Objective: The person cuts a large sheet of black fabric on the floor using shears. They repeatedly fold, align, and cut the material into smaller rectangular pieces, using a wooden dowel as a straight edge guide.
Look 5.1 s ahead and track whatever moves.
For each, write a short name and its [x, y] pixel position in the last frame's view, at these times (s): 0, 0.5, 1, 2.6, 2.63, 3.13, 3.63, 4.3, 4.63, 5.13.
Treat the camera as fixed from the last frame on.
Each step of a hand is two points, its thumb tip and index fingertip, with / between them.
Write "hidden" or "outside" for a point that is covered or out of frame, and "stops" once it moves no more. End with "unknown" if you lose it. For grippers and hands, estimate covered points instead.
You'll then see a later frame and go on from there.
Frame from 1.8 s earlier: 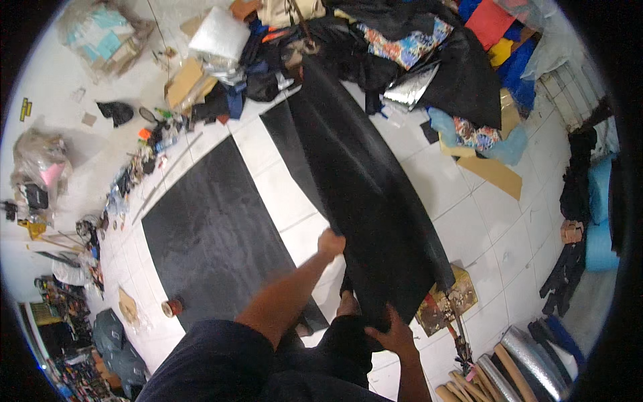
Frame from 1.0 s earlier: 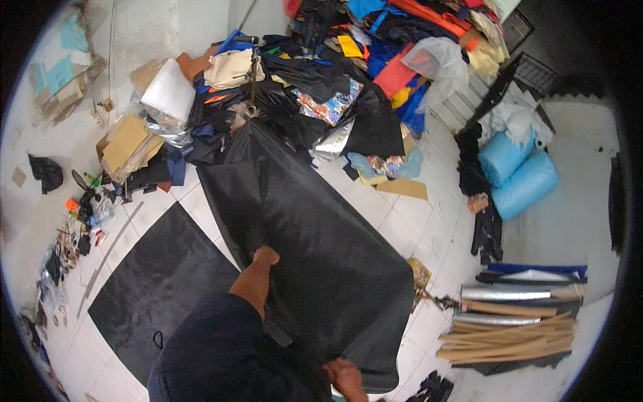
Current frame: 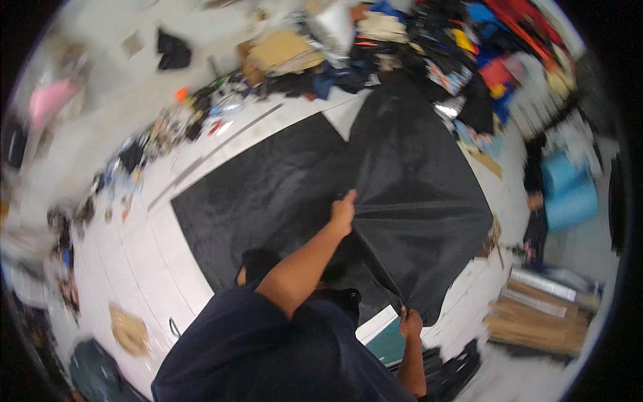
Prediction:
large black fabric sheet from roll: [417, 201] [343, 237] [283, 301] [265, 274] [265, 276] [234, 265] [259, 269] [275, 275] [279, 268] [275, 274]
rusty red tin can: [242, 275] [242, 275] [242, 275] [242, 275] [242, 275] [242, 275] [242, 275] [242, 275] [227, 320] [208, 334]
left hand: [349, 189]/[351, 197] [232, 241]/[243, 243] [160, 288]/[172, 285] [179, 212]/[182, 209] [180, 215]/[183, 211] [156, 233]/[155, 222] [170, 200]/[170, 196] [214, 247]/[219, 248] [216, 253]/[217, 256] [210, 252]/[208, 254]
right hand: [403, 308]/[407, 314] [302, 359]/[307, 365] [233, 391]/[239, 398] [278, 370]/[283, 370] [280, 374]/[284, 374] [273, 382]/[279, 384] [262, 361]/[266, 358] [248, 329]/[254, 330] [240, 317]/[250, 317] [216, 326]/[223, 329]

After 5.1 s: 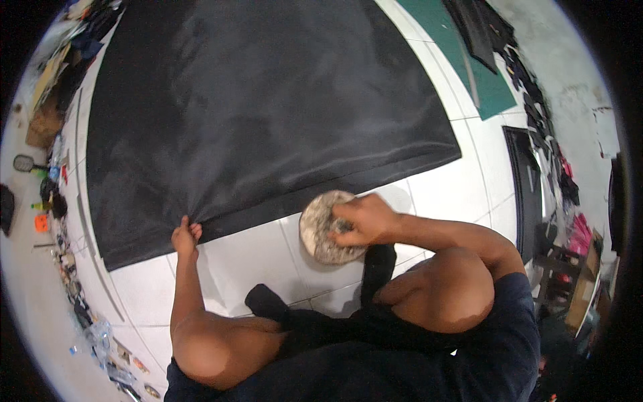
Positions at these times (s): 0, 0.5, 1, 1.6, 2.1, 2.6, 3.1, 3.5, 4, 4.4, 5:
large black fabric sheet from roll: [256, 95] [276, 84] [284, 80] [311, 86] [311, 90] [306, 91] [306, 90] [298, 106] [286, 126] [267, 131] [237, 121]
rusty red tin can: [333, 228] [347, 256] stops
left hand: [185, 217]/[189, 224] [189, 229]/[193, 237] [191, 230]/[197, 239] [189, 237]/[194, 246] [189, 238]/[194, 246] [188, 238]/[194, 245] [189, 239]/[195, 246] [192, 236]/[197, 244] [187, 237]/[195, 243] [184, 247]/[188, 250] [188, 242]/[191, 250]
right hand: [333, 235]/[348, 219] [344, 278]/[338, 255] [367, 193]/[376, 190] [452, 148]/[458, 153] [451, 149]/[456, 156] [448, 149]/[456, 154] [450, 147]/[458, 151] [457, 149]/[458, 149] [460, 151]/[461, 148] [462, 148]/[463, 146] [438, 141]/[446, 130]

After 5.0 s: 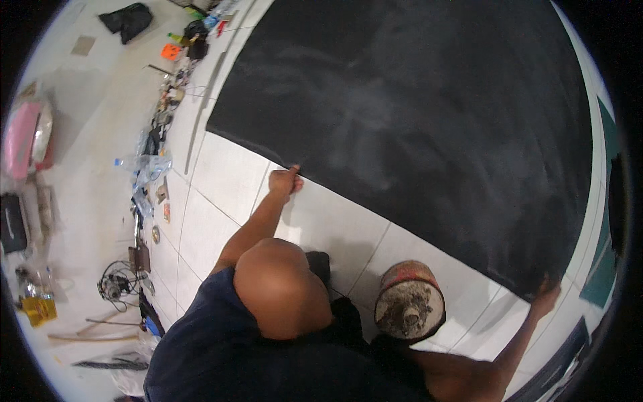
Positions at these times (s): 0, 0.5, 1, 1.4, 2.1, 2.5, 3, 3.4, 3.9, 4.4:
large black fabric sheet from roll: [422, 106] [441, 15] stops
rusty red tin can: [410, 300] [407, 296] [453, 217] stops
left hand: [298, 167]/[296, 175] [297, 168]/[279, 150] [300, 169]/[283, 150] [453, 326]/[450, 291] [231, 10]/[232, 33] unknown
right hand: [547, 277]/[559, 275] [413, 312]/[424, 303] [453, 225]/[472, 220] outside/[470, 398] unknown

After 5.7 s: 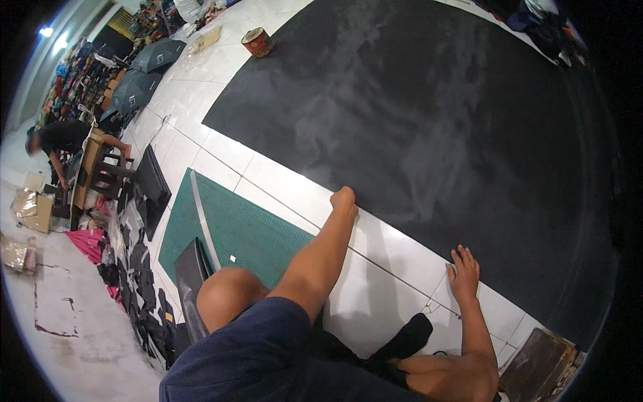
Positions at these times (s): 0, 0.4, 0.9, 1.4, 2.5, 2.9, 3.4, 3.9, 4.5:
large black fabric sheet from roll: [432, 126] [442, 130] [471, 141] [469, 102] stops
left hand: [348, 185]/[346, 190] [359, 189]/[358, 190] [353, 196]/[353, 198] [347, 207]/[340, 204] [453, 389]/[459, 349] unknown
right hand: [450, 267]/[455, 252] [457, 274]/[462, 258] [459, 277]/[465, 266] [452, 272]/[456, 267] unknown

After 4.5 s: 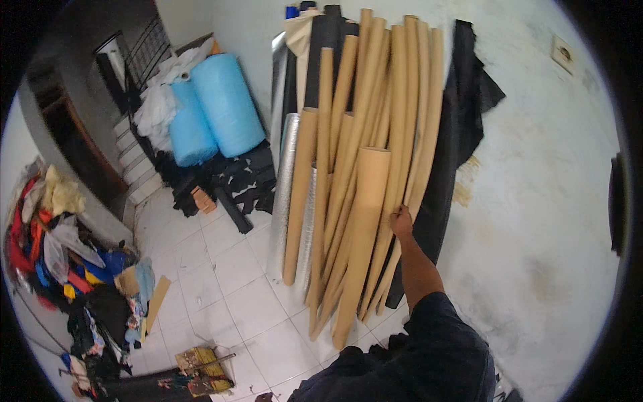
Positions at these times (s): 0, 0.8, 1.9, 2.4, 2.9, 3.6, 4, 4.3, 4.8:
long brown cardboard tube: [354, 161] [350, 149] [356, 180] [284, 234] [153, 328] outside outside outside outside
left hand: [274, 394]/[272, 391] [277, 401]/[271, 400] outside outside outside/[224, 391] outside outside outside outside
right hand: [394, 211]/[401, 204] [312, 217]/[329, 214] [339, 183]/[356, 182] unknown

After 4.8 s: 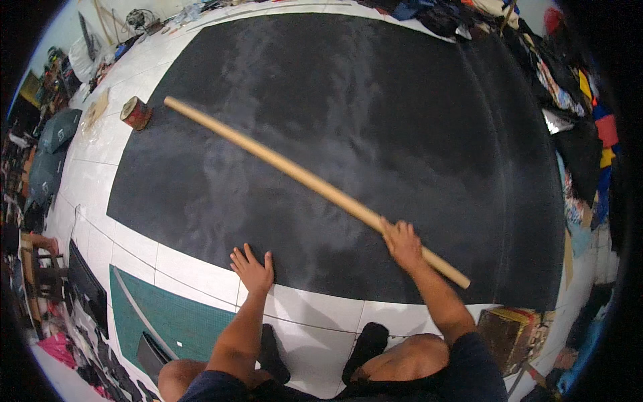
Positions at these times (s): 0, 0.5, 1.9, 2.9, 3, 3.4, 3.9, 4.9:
long brown cardboard tube: [321, 187] [456, 179] [315, 144] [423, 149] [441, 152] [311, 160] [219, 296] [205, 296]
left hand: [266, 255]/[242, 246] [267, 257]/[245, 249] [257, 221]/[234, 216] [262, 223]/[239, 217] [261, 222]/[239, 217] [242, 236]/[237, 236] [186, 269]/[181, 278] [141, 252]/[134, 255]
right hand: [387, 236]/[385, 218] [454, 220]/[464, 210] [389, 222]/[389, 203] [428, 274]/[442, 261] [434, 274]/[447, 262] [393, 300]/[400, 281] [367, 341]/[365, 317] [367, 391]/[379, 384]

